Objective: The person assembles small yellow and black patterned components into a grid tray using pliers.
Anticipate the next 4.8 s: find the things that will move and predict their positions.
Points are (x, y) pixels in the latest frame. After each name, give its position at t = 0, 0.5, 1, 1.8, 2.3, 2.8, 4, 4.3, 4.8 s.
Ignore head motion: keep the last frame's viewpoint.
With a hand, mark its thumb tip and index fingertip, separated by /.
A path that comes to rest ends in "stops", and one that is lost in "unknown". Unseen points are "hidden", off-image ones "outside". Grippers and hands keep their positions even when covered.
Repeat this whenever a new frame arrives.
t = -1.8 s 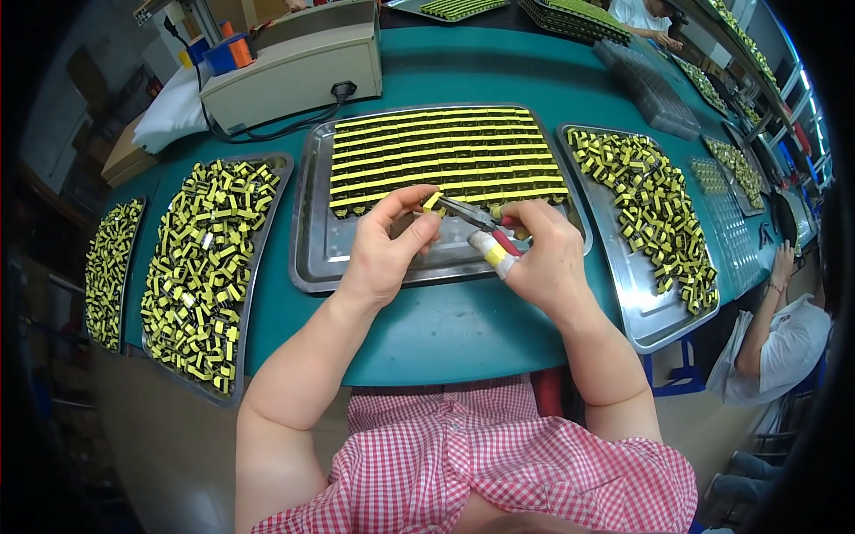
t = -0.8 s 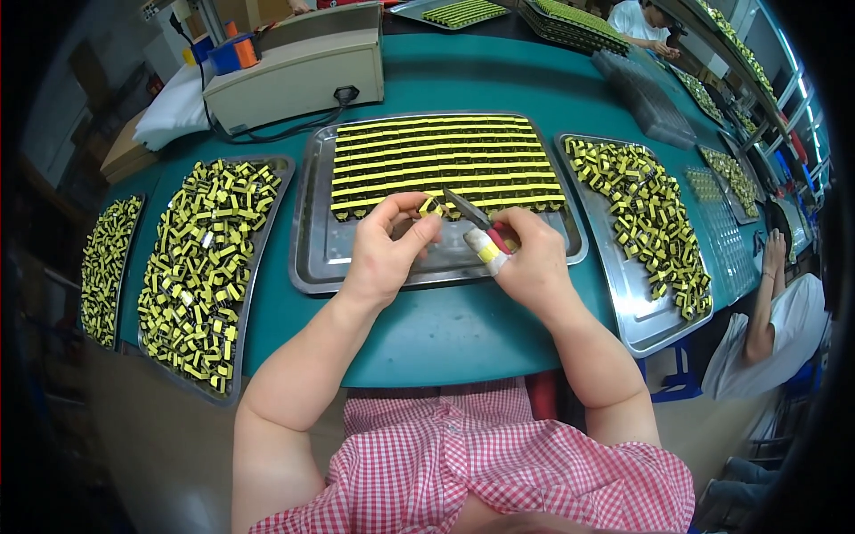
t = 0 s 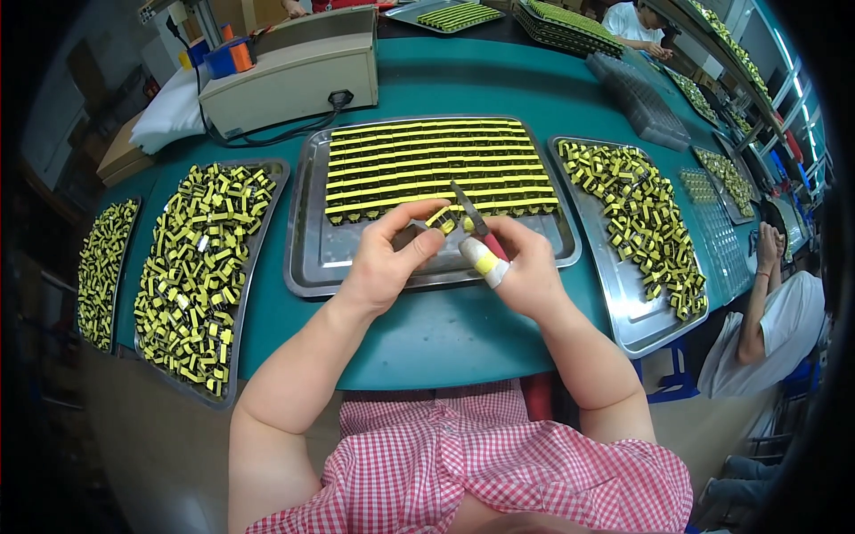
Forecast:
red-handled pliers: (480, 227) (489, 213) (496, 267) (463, 302) (456, 314) (454, 319) (491, 211) (531, 185) (530, 181)
small yellow and black component: (442, 220) (456, 235) (455, 253) (441, 273) (435, 282) (437, 286) (451, 231) (381, 186) (412, 220)
small flat brown plate: (406, 238) (416, 249) (411, 258) (425, 274) (425, 275) (429, 276) (412, 247) (370, 236) hidden
left hand: (439, 237)/(442, 205) (450, 248)/(457, 214) (382, 193)/(434, 198) (405, 211)/(461, 207) (397, 211)/(473, 212) (403, 218)/(478, 220) (451, 251)/(447, 216) (386, 195)/(383, 174) (412, 230)/(412, 210)
right hand: (463, 249)/(471, 232) (480, 228)/(457, 233) (462, 269)/(470, 235) (467, 285)/(457, 264) (464, 295)/(453, 272) (464, 303)/(453, 277) (472, 234)/(459, 215) (513, 197)/(495, 186) (504, 201)/(497, 183)

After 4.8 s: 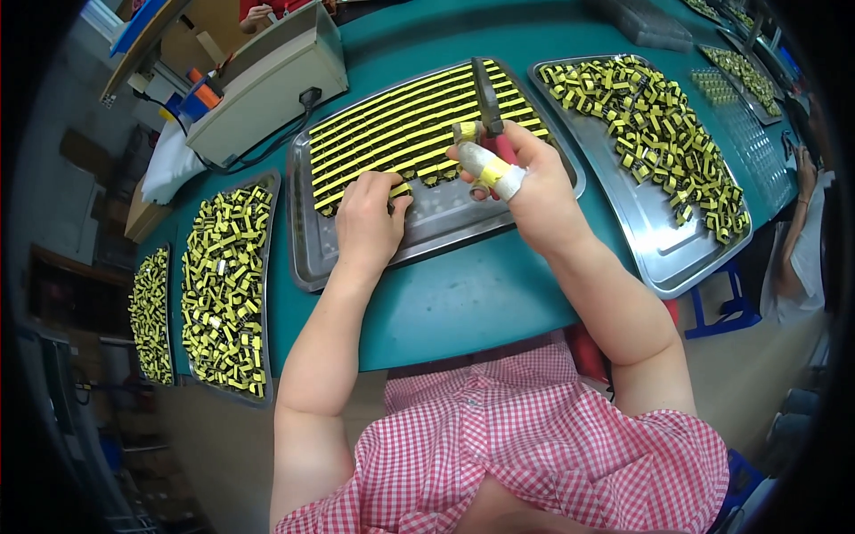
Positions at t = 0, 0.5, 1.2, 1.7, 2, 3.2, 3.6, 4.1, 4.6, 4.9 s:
red-handled pliers: (492, 120) (482, 122) (474, 129) (473, 126) (507, 100) hidden hidden hidden (680, 183) (656, 185)
left hand: (405, 201)/(396, 182) (402, 197)/(394, 183) (406, 186)/(400, 183) (406, 184)/(393, 168) (393, 176)/(381, 162) (411, 194)/(406, 187) (419, 193)/(414, 186) (416, 196)/(409, 189) stops
right hand: (464, 150)/(460, 133) (448, 161)/(453, 145) (443, 169)/(448, 152) (445, 165)/(450, 149) (484, 118)/(474, 118) (745, 211)/(745, 207) (731, 204)/(730, 201) (698, 209)/(701, 203) (682, 207)/(684, 185) (659, 205)/(661, 185)

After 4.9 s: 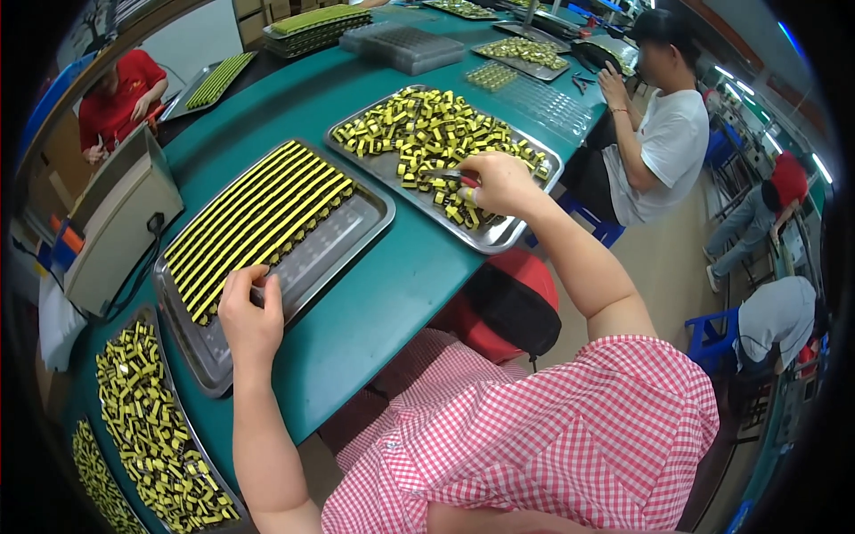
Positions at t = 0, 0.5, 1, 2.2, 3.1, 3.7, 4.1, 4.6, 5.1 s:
red-handled pliers: (458, 176) (276, 240) (278, 239) (310, 197) (296, 243) stops
small yellow and black component: hidden (280, 271) (279, 269) (249, 259) (247, 262) (249, 260) (242, 260) stops
small flat brown plate: hidden hidden hidden (260, 308) (256, 305) (255, 305) (232, 294) stops
left hand: (271, 280)/(264, 272) (291, 286)/(272, 246) (296, 278)/(270, 268) (244, 270)/(245, 240) (233, 267)/(246, 241) (242, 266)/(243, 244) (246, 270)/(237, 247) (252, 269)/(239, 248) (254, 270)/(240, 248)
right hand: (467, 190)/(462, 174) (287, 271)/(275, 234) (285, 263)/(278, 258) (306, 187)/(290, 219) (300, 261)/(316, 237) (301, 254)/(317, 232) stops

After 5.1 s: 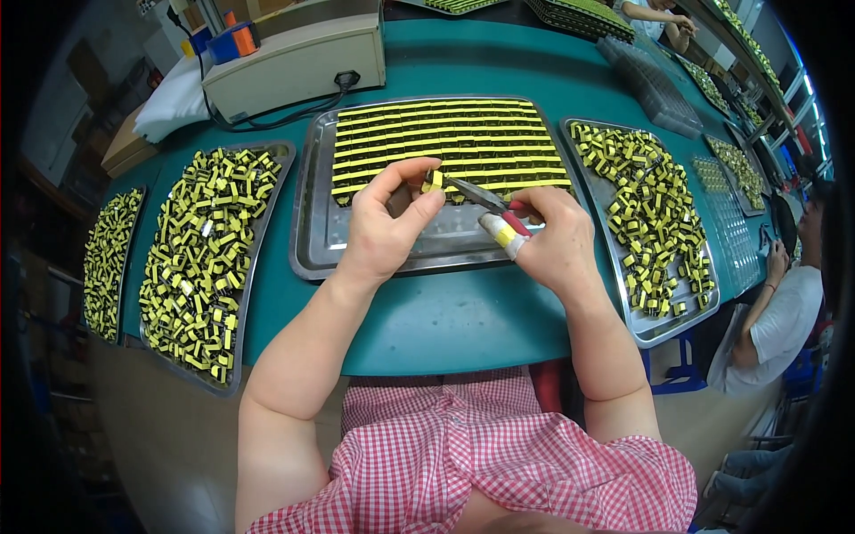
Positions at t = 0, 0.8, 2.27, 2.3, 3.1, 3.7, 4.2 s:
small flat brown plate: (399, 202) (404, 204) (408, 209) (409, 209) (412, 225) hidden hidden
left hand: (441, 198)/(438, 167) (445, 203)/(440, 171) (446, 200)/(440, 172) (446, 200)/(440, 173) (409, 173)/(434, 160) (429, 181)/(440, 176) (433, 185)/(443, 176)

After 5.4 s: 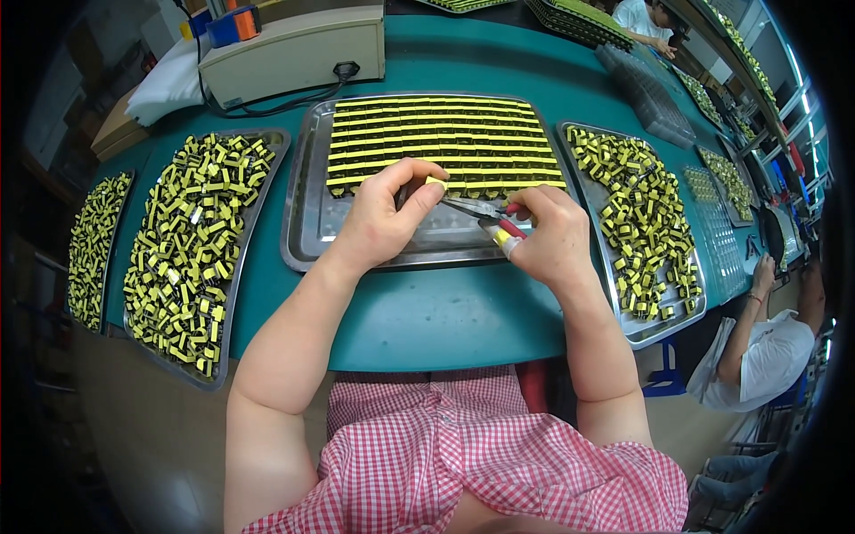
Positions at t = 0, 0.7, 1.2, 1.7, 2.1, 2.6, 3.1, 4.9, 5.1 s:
red-handled pliers: (489, 212) (481, 207) (485, 204) (488, 203) (493, 197) (494, 197) (495, 196) (489, 212) (490, 213)
small flat brown plate: hidden (413, 223) (416, 225) (414, 223) (399, 193) (401, 194) (401, 188) hidden hidden
left hand: (436, 190)/(441, 178) (410, 164)/(435, 163) (421, 166)/(444, 171) (433, 180)/(444, 159) (441, 193)/(435, 159) (439, 194)/(436, 160) (434, 185)/(434, 163) (440, 191)/(442, 172) (440, 193)/(443, 174)
right hand: (502, 227)/(518, 209) (481, 224)/(503, 199) (480, 224)/(506, 207) (482, 221)/(507, 206) (493, 214)/(515, 191) unknown

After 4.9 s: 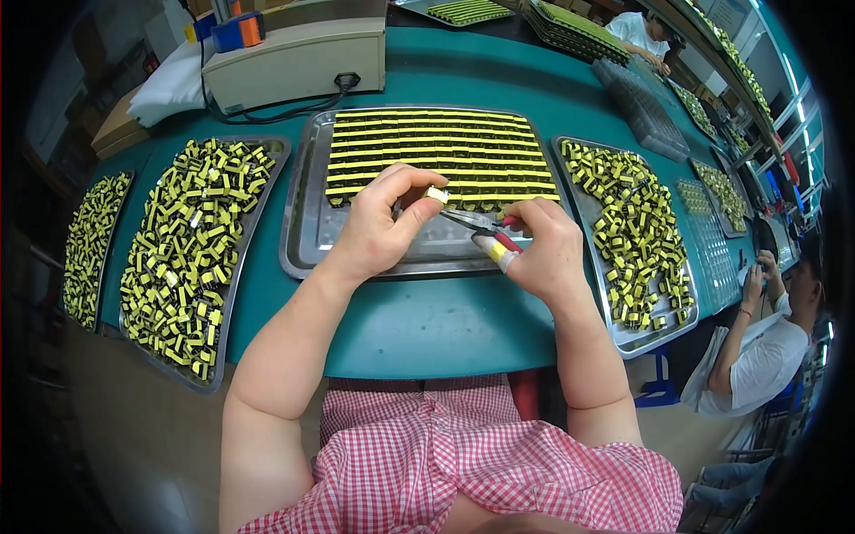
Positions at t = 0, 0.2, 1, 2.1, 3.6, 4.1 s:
red-handled pliers: (485, 224) (485, 226) (495, 207) (502, 206) (455, 282) (454, 290)
small yellow and black component: (436, 196) (436, 197) (426, 183) (468, 218) (450, 260) (448, 262)
small flat brown plate: hidden hidden hidden (429, 232) (434, 254) (434, 255)
left hand: (438, 203)/(440, 185) (437, 205)/(441, 187) (423, 182)/(427, 169) (467, 234)/(471, 206) (418, 188)/(481, 200) (413, 183)/(480, 196)
right hand: (490, 239)/(513, 221) (491, 241)/(512, 222) (487, 222)/(508, 202) (483, 234)/(463, 231) (476, 275)/(473, 247) (478, 281)/(466, 249)

